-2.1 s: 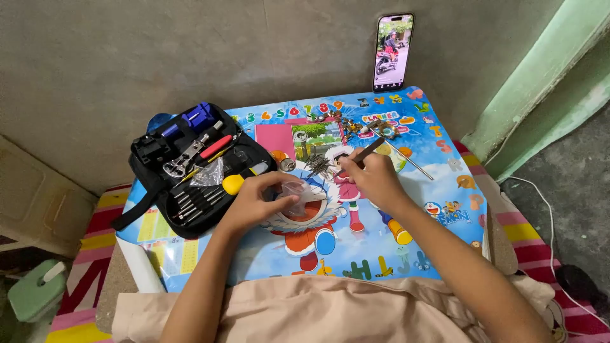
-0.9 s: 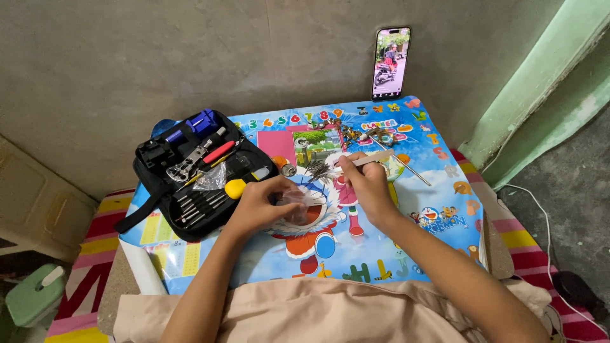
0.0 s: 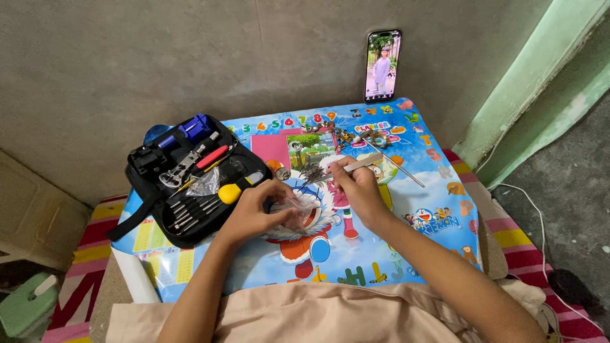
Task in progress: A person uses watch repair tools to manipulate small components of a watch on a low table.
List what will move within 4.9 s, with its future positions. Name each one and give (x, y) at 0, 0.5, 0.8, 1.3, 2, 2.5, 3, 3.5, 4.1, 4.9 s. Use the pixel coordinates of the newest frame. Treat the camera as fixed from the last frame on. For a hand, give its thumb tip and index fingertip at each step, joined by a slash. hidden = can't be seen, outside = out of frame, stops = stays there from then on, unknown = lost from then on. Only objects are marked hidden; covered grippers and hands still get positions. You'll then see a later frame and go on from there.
metal tweezers: (350, 168) (346, 170) (342, 172) (339, 176) (333, 182) (358, 178) (347, 177) (352, 163) (337, 173) (340, 169)
left hand: (295, 212)/(295, 195) (297, 215)/(301, 201) (291, 209)/(295, 196) (287, 201)/(287, 184) (287, 202)/(287, 186) (287, 204)/(289, 190) (289, 208)/(293, 193) stops
right hand: (333, 165)/(328, 174) (330, 168)/(325, 178) (326, 173)/(326, 178) (325, 180)/(329, 186) (322, 181)/(329, 187) (343, 173)/(336, 181) (332, 174)/(324, 178) (338, 160)/(334, 170) (322, 174)/(326, 177) (327, 170)/(329, 172)

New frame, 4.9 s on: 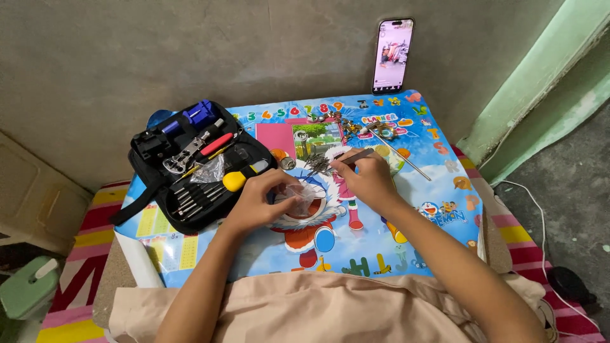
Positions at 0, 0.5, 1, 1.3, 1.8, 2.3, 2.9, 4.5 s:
metal tweezers: (349, 161) (354, 157) (361, 155) (353, 167) (356, 159) (351, 165) (359, 162) (341, 181)
right hand: (335, 161)/(338, 164) (340, 158)/(341, 165) (347, 153)/(345, 165) (334, 165)/(334, 180) (336, 163)/(342, 170) (332, 167)/(335, 171) (341, 164)/(340, 176) (323, 189)/(332, 198)

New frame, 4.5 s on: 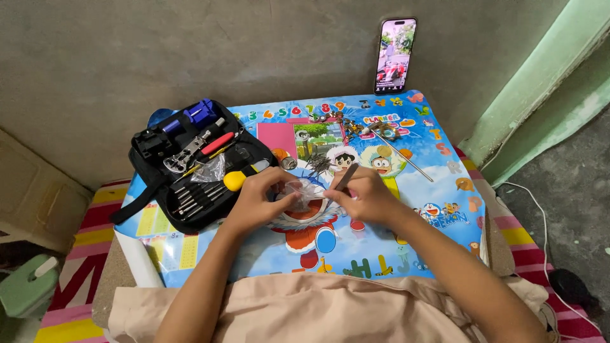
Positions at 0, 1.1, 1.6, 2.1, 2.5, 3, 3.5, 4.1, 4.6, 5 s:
metal tweezers: (342, 183) hidden hidden hidden (348, 161) (353, 151) (354, 154) (349, 156) (347, 158) (356, 151)
small clear plastic bag: (302, 194) (298, 194) (298, 195) (296, 195) (295, 196) (298, 193) (287, 186) stops
left hand: (297, 195)/(299, 183) (296, 195)/(299, 189) (300, 197)/(303, 185) (298, 197)/(303, 184) (299, 196)/(301, 185) (297, 195)/(299, 183) (291, 187)/(291, 174) stops
right hand: (323, 190)/(333, 199) (378, 269)/(395, 271) unknown

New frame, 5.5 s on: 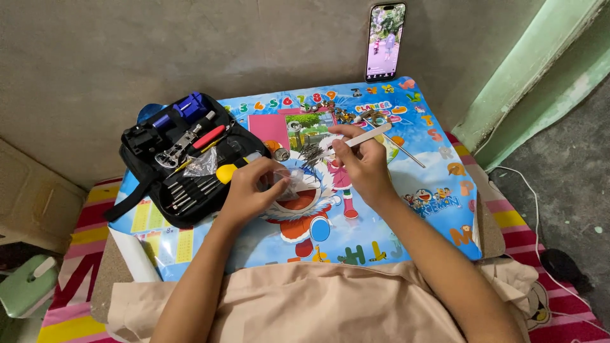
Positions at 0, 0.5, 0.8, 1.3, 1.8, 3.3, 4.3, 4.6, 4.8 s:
metal tweezers: (355, 141) (353, 146) (333, 157) (328, 158) (327, 158) (327, 156) (425, 66) (415, 58) (410, 60)
left hand: (288, 181)/(287, 170) (286, 180)/(286, 169) (284, 177)/(284, 167) (285, 177)/(284, 167) (287, 178)/(286, 170) (291, 187)/(295, 178) (293, 183)/(295, 182) (294, 183)/(295, 188) (293, 182)/(289, 190)
right hand: (334, 142)/(329, 133) (333, 149)/(324, 143) (319, 159)/(318, 154) (316, 159)/(314, 151) (317, 157)/(313, 148) (310, 164)/(304, 147) (420, 59)/(418, 64) (398, 63)/(409, 56) (393, 71)/(402, 61)

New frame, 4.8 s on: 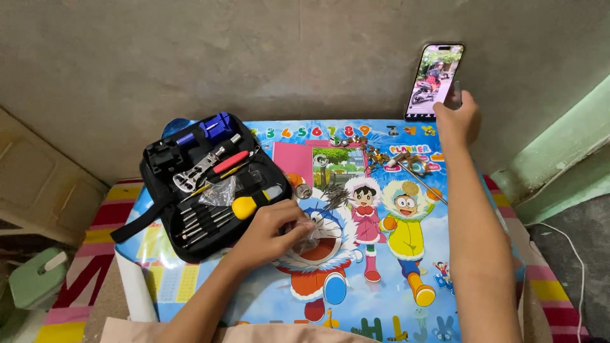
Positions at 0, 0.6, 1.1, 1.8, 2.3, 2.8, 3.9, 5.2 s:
metal tweezers: (457, 97) (455, 98) (456, 96) (466, 96) (458, 96) (456, 100) (356, 148) (367, 171)
small clear plastic bag: (306, 234) (308, 235) (311, 235) (313, 234) (314, 232) (317, 232) (307, 224) (313, 205)
left hand: (313, 224)/(307, 231) (312, 229)/(310, 228) (309, 233)/(314, 227) (309, 235)/(315, 228) (312, 234)/(316, 228) (311, 234)/(316, 227) (307, 223)/(309, 215) (316, 208)/(316, 200)
right hand: (435, 107)/(448, 97) (442, 100)/(448, 97) (440, 92)/(445, 94) (452, 100)/(454, 95) (447, 95)/(451, 93) (444, 102)/(449, 94) (354, 140)/(348, 144) (355, 176)/(360, 176)

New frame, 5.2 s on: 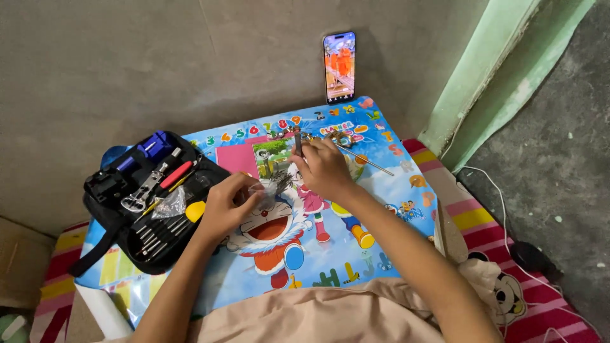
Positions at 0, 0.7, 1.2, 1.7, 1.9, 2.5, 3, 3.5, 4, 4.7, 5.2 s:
right hand: (290, 157)/(295, 156) (292, 159)/(299, 160) (294, 158)/(300, 158) (294, 160)/(301, 161) (294, 161)/(301, 161) (292, 162)/(298, 161) (290, 164)/(297, 160) (289, 166)/(296, 161) (299, 162)/(309, 166) (295, 168)/(304, 171) (294, 169)/(306, 175)

